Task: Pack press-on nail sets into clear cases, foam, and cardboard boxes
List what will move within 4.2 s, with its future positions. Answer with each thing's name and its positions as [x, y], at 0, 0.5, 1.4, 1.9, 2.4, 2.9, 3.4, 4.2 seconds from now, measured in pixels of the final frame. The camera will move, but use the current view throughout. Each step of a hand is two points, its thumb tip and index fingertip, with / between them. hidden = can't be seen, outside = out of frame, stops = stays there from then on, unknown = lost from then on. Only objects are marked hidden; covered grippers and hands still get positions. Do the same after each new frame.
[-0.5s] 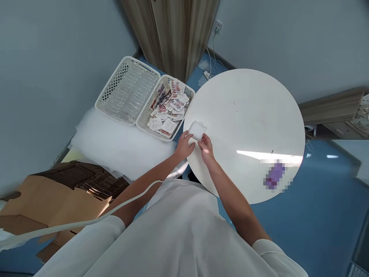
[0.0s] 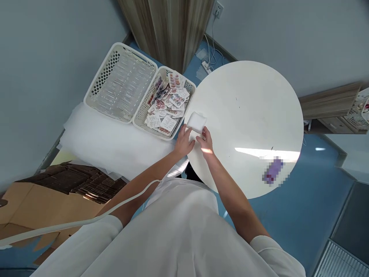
brown cardboard mailer box: [43, 215] [43, 215] [73, 203] [77, 195] [71, 199] [65, 207] [71, 216] [190, 173]
left hand: [193, 141]/[192, 129] [189, 165]/[188, 156] [108, 233]/[99, 225] [94, 247]/[85, 235] [89, 237]/[100, 229] [67, 268]/[79, 255] [81, 276]/[75, 266] [168, 215]/[167, 197]
right hand: [198, 136]/[204, 127] [200, 159]/[203, 147] [122, 207]/[113, 199] [112, 195]/[110, 193] [93, 219]/[95, 208] [87, 238]/[94, 211] unknown

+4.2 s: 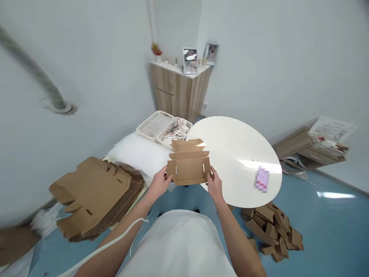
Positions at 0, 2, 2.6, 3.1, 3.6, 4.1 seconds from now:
brown cardboard mailer box: [189, 163] [223, 167] [224, 165] [221, 169] [216, 171] [217, 171]
left hand: [172, 175]/[173, 165] [205, 175]/[210, 178] [213, 175]/[220, 164] [207, 181]/[215, 167] [198, 172]/[197, 164] [204, 172]/[202, 171]

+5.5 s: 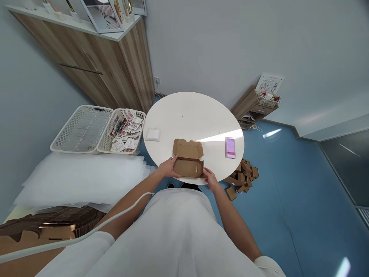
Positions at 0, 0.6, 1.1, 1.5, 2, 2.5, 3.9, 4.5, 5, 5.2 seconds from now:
white foam-wrapped nail case: [153, 135] [153, 135] [153, 135] [153, 135] [153, 135] [153, 135] [162, 148] [174, 153] [199, 154] [200, 153]
brown cardboard mailer box: [188, 159] [191, 160] [190, 160] [199, 150] [201, 145] stops
left hand: [179, 177]/[178, 155] [184, 181]/[181, 158] [184, 175]/[178, 166] unknown
right hand: [205, 170]/[203, 167] [201, 171]/[202, 172] [202, 170]/[204, 168] [207, 164]/[207, 160] [208, 162]/[211, 155] [210, 164]/[213, 158] [167, 151]/[169, 152] [180, 157]/[182, 158] [206, 160]/[205, 156] [206, 160]/[204, 155]

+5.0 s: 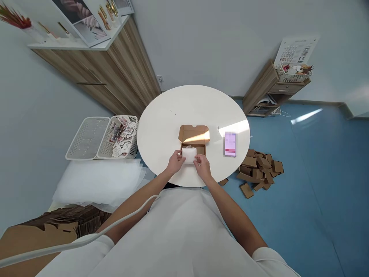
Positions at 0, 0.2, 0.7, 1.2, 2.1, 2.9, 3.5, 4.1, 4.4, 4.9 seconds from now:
brown cardboard mailer box: [194, 143] [194, 143] [194, 143] [194, 143] [193, 146] [192, 158] [192, 158] [190, 156] [189, 156] [189, 153]
left hand: [185, 158]/[182, 151] [186, 155]/[186, 149] [187, 158]/[189, 154] [180, 143]/[179, 142] [173, 140]/[183, 143] [182, 160]/[178, 158] [178, 170]/[177, 160] [181, 167]/[177, 154] [178, 157]/[179, 152] [177, 153]/[177, 146]
right hand: [196, 161]/[195, 157] [198, 160]/[196, 156] [194, 163]/[194, 155] [209, 145]/[210, 142] [215, 142]/[206, 142] [205, 162]/[205, 158] [204, 170]/[208, 160] [204, 165]/[204, 154] [206, 157]/[202, 151] [204, 147]/[201, 146]

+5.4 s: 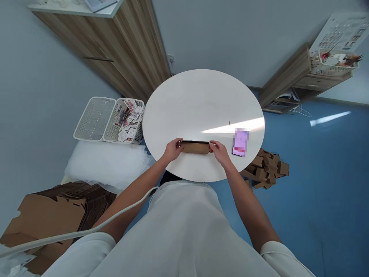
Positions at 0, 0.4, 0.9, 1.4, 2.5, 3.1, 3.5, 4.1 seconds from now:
brown cardboard mailer box: [195, 147] [195, 149] [193, 152] [191, 157] [197, 163] [257, 189] hidden hidden
left hand: [183, 147]/[183, 140] [179, 145]/[180, 141] [181, 151]/[180, 145] [179, 165]/[176, 155] [191, 161]/[189, 153] [250, 185]/[245, 171] [271, 188]/[270, 172] [233, 174]/[227, 165]
right hand: [211, 144]/[209, 143] [212, 147]/[209, 144] [208, 154]/[208, 148] [202, 166]/[204, 158] [206, 173]/[213, 164] [271, 196]/[273, 193] unknown

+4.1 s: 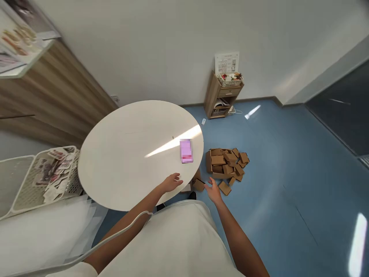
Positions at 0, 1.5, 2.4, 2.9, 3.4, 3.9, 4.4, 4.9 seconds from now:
press-on nail set card: hidden hidden hidden hidden [40, 188] [80, 175] [130, 167] [147, 177]
left hand: [183, 181]/[180, 175] [80, 203]/[81, 200] [58, 197]/[56, 194] [60, 196]/[61, 194] [35, 192]/[46, 190] [71, 180]/[78, 184] [119, 172]/[126, 167] [139, 175]/[143, 168]

